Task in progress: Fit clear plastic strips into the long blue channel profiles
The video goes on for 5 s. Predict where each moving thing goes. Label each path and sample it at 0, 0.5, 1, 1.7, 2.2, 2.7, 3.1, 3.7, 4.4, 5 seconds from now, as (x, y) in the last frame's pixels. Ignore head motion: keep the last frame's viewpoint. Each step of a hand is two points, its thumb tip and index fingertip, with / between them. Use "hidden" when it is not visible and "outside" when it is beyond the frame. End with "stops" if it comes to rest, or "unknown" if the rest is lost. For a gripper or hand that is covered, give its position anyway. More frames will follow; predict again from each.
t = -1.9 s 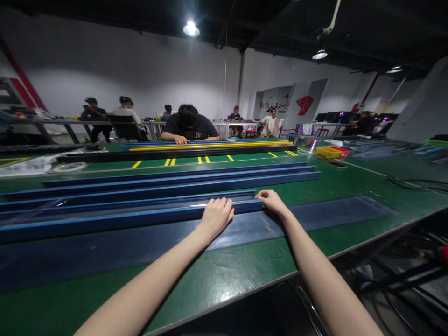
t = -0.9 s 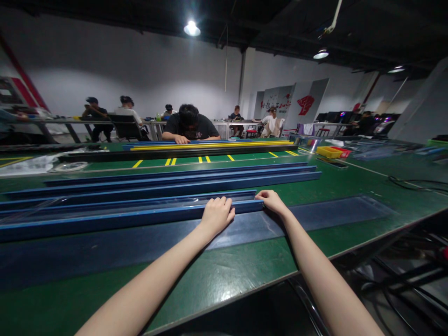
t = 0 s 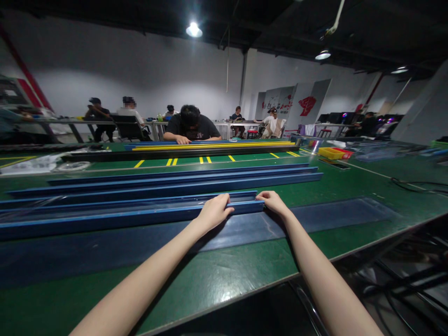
long blue channel profile: (140, 214) (139, 214) (139, 215) (139, 215) (140, 215) (136, 215) (126, 215) (120, 217) (124, 217) (124, 216)
clear plastic strip: (140, 206) (139, 206) (139, 207) (139, 207) (140, 207) (136, 207) (127, 206) (120, 209) (124, 209) (124, 209)
left hand: (232, 209)/(229, 206) (231, 209)/(228, 208) (231, 209)/(227, 207) (232, 210)/(226, 209) (231, 209)/(226, 208) (228, 210)/(220, 209) (217, 211)/(209, 209) stops
right hand: (257, 198)/(257, 202) (257, 198)/(257, 202) (256, 198)/(256, 202) (256, 198)/(256, 202) (261, 194)/(257, 196) (263, 189)/(259, 190) (254, 186)/(250, 188) (235, 191)/(239, 198) (254, 192)/(259, 198) (247, 206)/(250, 204)

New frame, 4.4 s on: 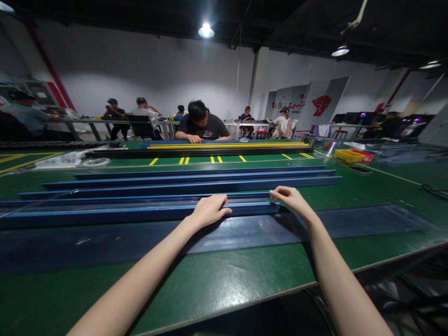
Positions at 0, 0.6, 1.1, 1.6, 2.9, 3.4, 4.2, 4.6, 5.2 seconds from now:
left hand: (230, 210)/(225, 207) (231, 210)/(224, 209) (230, 210)/(224, 208) (231, 211)/(224, 208) (221, 213)/(214, 207) (221, 213)/(214, 209) (221, 212)/(213, 210) (221, 213)/(213, 211) (221, 215)/(216, 208)
right hand: (270, 194)/(273, 200) (260, 207)/(264, 206) (241, 191)/(247, 203) (247, 193)/(249, 205) (255, 208)/(259, 208) (252, 210)/(259, 208) (246, 209)/(255, 209) (241, 210)/(243, 206) (250, 209)/(254, 207)

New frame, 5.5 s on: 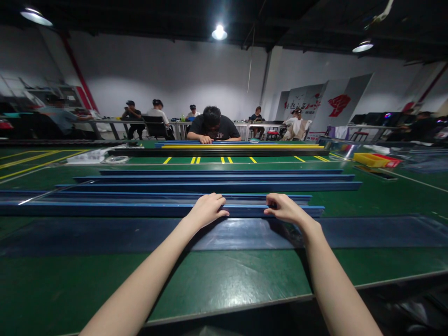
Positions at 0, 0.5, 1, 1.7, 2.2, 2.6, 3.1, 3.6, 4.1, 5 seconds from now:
right hand: (265, 211)/(270, 209) (266, 211)/(270, 208) (266, 211)/(267, 210) (252, 210)/(256, 210) (259, 210)/(262, 210) stops

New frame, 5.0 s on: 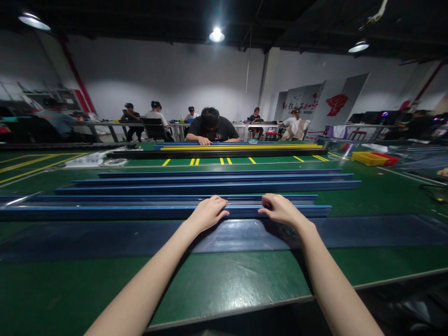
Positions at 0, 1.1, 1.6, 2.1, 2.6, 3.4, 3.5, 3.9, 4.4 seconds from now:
long blue channel profile: (167, 209) (167, 209) (171, 209) (176, 208) stops
clear plastic strip: (167, 203) (167, 202) (171, 203) (176, 202) stops
right hand: (260, 210)/(265, 210) (244, 210)/(246, 211) (258, 210)/(260, 211) (266, 210)/(268, 209) (248, 212)/(251, 211) (248, 210)/(251, 212) (248, 211)/(251, 212) (247, 211)/(249, 211) (244, 213)/(245, 208)

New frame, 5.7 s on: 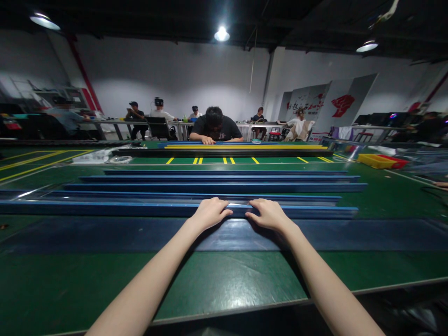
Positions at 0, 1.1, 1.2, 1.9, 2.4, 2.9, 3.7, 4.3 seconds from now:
long blue channel profile: (180, 206) (180, 206) (180, 206) (185, 207) (192, 207) stops
clear plastic strip: (180, 201) (180, 200) (180, 201) (185, 201) (192, 202) stops
right hand: (247, 213)/(248, 209) (241, 211)/(241, 208) (242, 210)/(241, 209) (253, 210)/(253, 211) (263, 210)/(264, 210) (247, 212)/(251, 211) stops

